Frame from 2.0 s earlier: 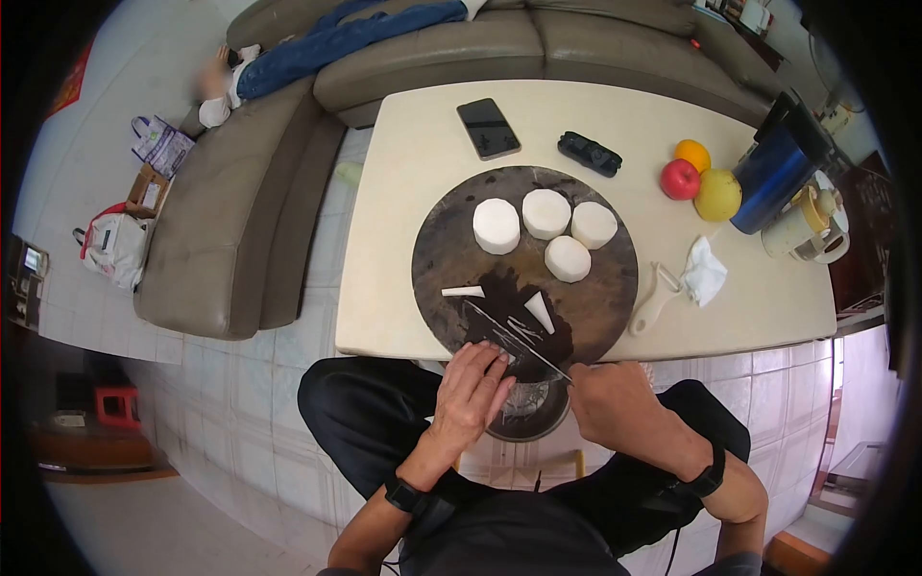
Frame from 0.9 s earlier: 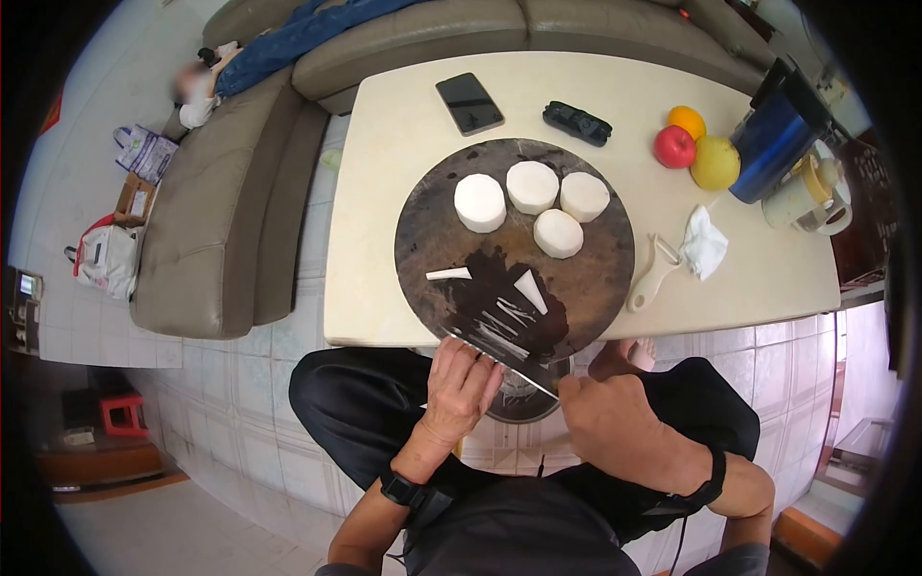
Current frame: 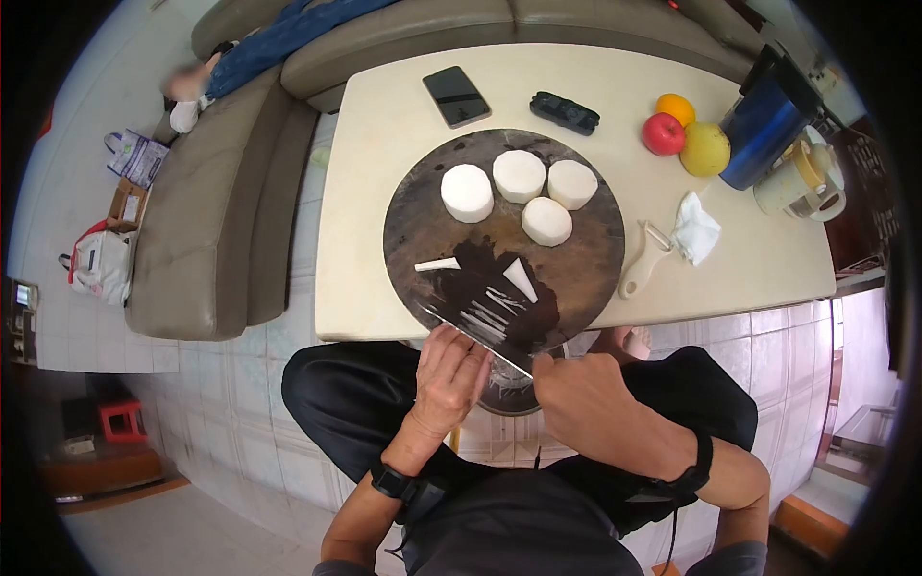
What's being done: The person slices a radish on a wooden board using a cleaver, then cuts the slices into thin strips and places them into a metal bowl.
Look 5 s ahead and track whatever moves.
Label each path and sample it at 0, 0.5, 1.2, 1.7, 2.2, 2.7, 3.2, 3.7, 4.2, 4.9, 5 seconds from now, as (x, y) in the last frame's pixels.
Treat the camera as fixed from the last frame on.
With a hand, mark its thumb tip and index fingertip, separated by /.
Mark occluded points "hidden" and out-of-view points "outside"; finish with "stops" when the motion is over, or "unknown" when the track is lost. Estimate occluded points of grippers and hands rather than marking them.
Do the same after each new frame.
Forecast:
steel cleaver: (483, 344) (496, 347) (500, 310) (516, 322) (550, 310) (522, 354) (518, 381) (569, 342) (582, 331) (599, 320) (599, 319)
bunch of thin radish strips: (484, 325) (488, 328) (482, 326) (482, 326) (482, 326) (470, 336) (467, 370) (467, 384) (477, 371) (521, 374) (521, 374)
left hand: (485, 357)/(483, 343) (486, 356)/(485, 340) (457, 331)/(449, 315) (461, 316)/(476, 303) (443, 358)/(451, 343) (443, 355)/(456, 347) (440, 354)/(454, 348) (464, 374)/(463, 361) (480, 372)/(479, 362) (464, 329)/(464, 310) (448, 292)/(448, 267)
right hand: (557, 397)/(557, 388) (569, 401)/(569, 390) (564, 376)/(571, 367) (565, 386)/(584, 404) (602, 374)/(614, 369) (588, 408)/(592, 402) (568, 436)/(581, 429) (608, 418)/(611, 431) (612, 406)/(625, 430) (618, 394)/(625, 413) (618, 395)/(624, 413)

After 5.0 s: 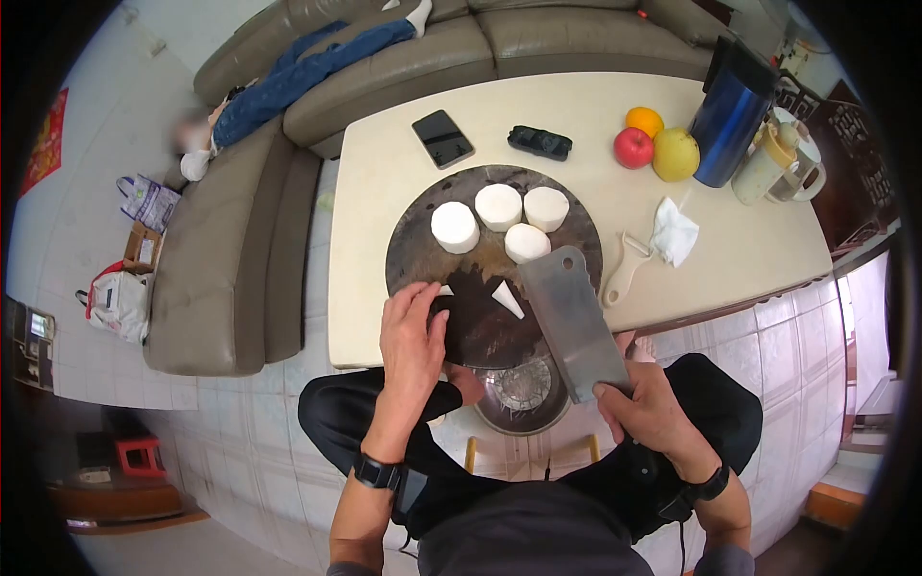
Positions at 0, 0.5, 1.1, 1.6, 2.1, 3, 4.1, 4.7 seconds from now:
steel cleaver: (575, 324) (566, 329) (505, 361) (495, 362) (491, 360) (462, 342) (474, 347) (483, 339)
narrow white radish wedge: (439, 291) (479, 333) (472, 367) (482, 361) (480, 378) (484, 359) (483, 364) (473, 364)
left hand: (441, 314)/(439, 292) (479, 353)/(487, 326) (483, 373)/(485, 362) (480, 386)/(482, 375) (485, 410)/(487, 392) (484, 376)/(482, 374) (486, 376)/(482, 366) (481, 371)/(483, 363)
right hand: (600, 391)/(609, 408) (592, 397)/(594, 400) (581, 416)/(581, 394) (580, 408)/(582, 385) (577, 398)/(576, 373) (543, 385)/(540, 365) (556, 391)/(557, 373) (563, 391)/(561, 373)

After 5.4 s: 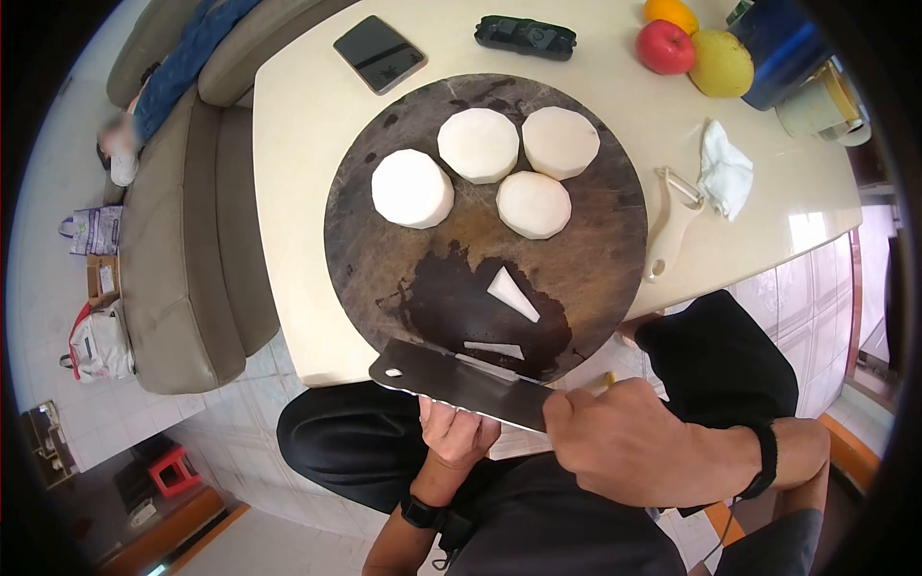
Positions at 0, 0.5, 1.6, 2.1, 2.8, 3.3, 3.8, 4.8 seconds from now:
steel cleaver: (464, 386) (475, 326) (457, 291) (502, 259) (516, 249) (505, 259) (523, 243) (510, 353)
narrow white radish wedge: (486, 367) (479, 368) (423, 303) (464, 296) hidden hidden hidden (469, 381)
left hand: (483, 393)/(483, 390) (497, 383)/(492, 382) (426, 305)/(444, 280) (467, 310)/(470, 277) (467, 309)/(460, 275) (466, 335)/(456, 313) (476, 346)/(462, 329) (485, 394)/(488, 383)
right hand: (576, 441)/(579, 424) (566, 396)/(575, 379) (540, 375)/(551, 379) (577, 361)/(578, 367) (583, 353)/(588, 356) (573, 363)/(581, 372) (580, 351)/(593, 365) (599, 428)/(609, 418)

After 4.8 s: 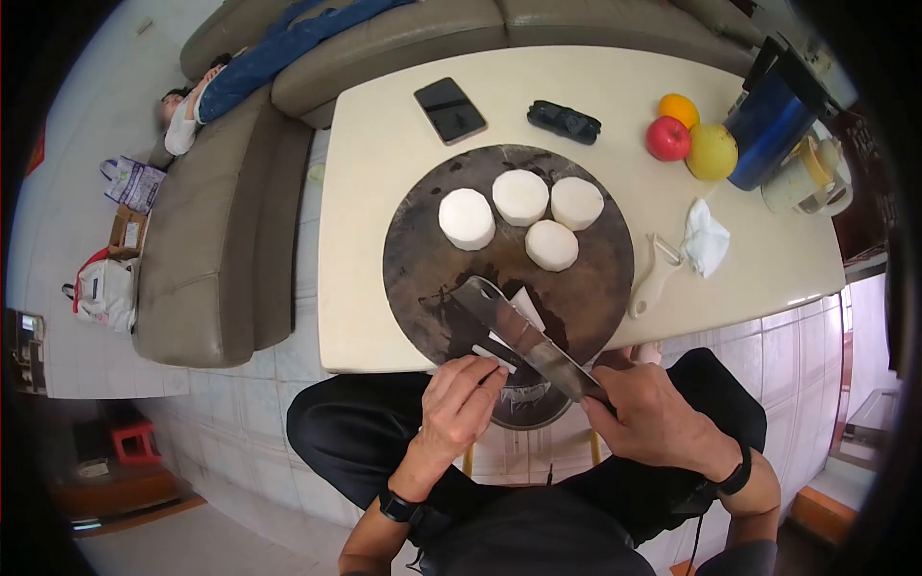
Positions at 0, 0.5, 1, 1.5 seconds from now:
steel cleaver: (526, 338) (528, 346) (524, 358) (504, 390)
thin white radish slice: (503, 343) (492, 305) stops
thin white radish slice: (494, 359) (509, 350) stops
left hand: (495, 386)/(502, 369) (492, 388)/(504, 369) (490, 393)/(499, 379) (486, 403)/(489, 398)
right hand: (588, 405)/(596, 397) (589, 409)/(598, 397) (588, 417)/(600, 408) (597, 441)/(597, 420)

